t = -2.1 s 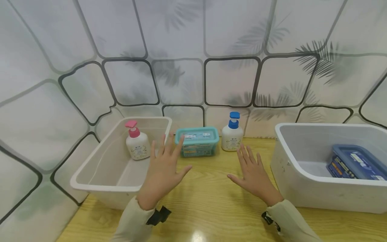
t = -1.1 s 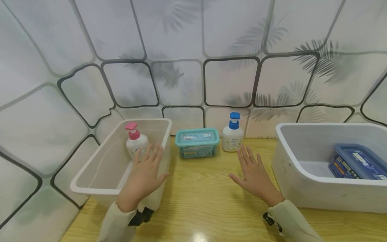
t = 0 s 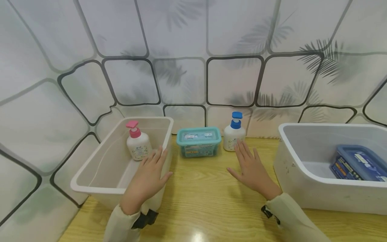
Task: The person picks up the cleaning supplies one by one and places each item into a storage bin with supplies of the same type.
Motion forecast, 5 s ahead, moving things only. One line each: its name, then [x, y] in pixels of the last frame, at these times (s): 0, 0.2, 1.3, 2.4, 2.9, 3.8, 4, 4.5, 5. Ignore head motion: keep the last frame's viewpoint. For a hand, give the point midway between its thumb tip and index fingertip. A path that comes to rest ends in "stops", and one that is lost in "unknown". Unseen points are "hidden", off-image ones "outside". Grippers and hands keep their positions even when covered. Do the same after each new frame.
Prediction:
right hand: [231, 156] [230, 155] [222, 142] [204, 127] [202, 128] [199, 131] [198, 131] stops

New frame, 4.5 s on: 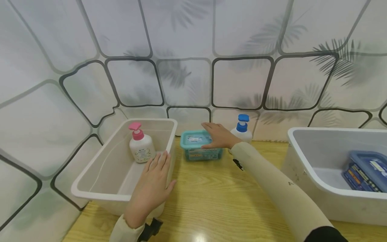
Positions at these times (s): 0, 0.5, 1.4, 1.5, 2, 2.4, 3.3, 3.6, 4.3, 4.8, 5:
right hand: [201, 136] [200, 137] [199, 139] [199, 140] [199, 140] [199, 141] [199, 144] [196, 144] stops

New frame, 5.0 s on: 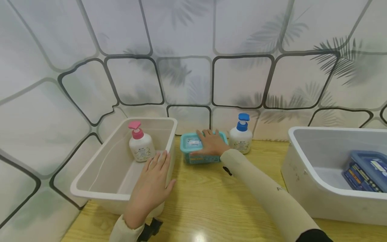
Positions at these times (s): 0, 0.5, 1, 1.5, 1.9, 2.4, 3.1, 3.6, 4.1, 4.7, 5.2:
right hand: [194, 142] [194, 141] [194, 143] [196, 145] [196, 145] [197, 146] [201, 147] [199, 146] stops

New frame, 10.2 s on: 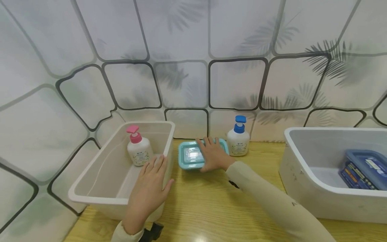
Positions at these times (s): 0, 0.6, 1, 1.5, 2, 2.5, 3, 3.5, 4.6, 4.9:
teal lidded box of laundry pods: [203, 155] [203, 156] [203, 157] [201, 153] [201, 152] [205, 147] [208, 141] [211, 136] [216, 129] [215, 129]
right hand: [198, 154] [199, 156] [199, 156] [197, 153] [198, 151] [201, 146] [204, 140] [208, 136] [210, 130] [210, 131]

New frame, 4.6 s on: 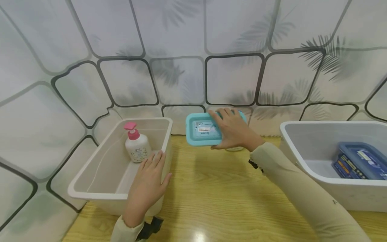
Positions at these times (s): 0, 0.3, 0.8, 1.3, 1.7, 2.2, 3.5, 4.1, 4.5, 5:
teal lidded box of laundry pods: [215, 128] [215, 128] [217, 124] [226, 119] [238, 114] [255, 108] [301, 106] [313, 108] [321, 109] [329, 113]
right hand: [210, 130] [210, 131] [212, 125] [221, 123] [232, 115] [249, 110] [292, 107] [306, 108] [313, 110] [319, 116]

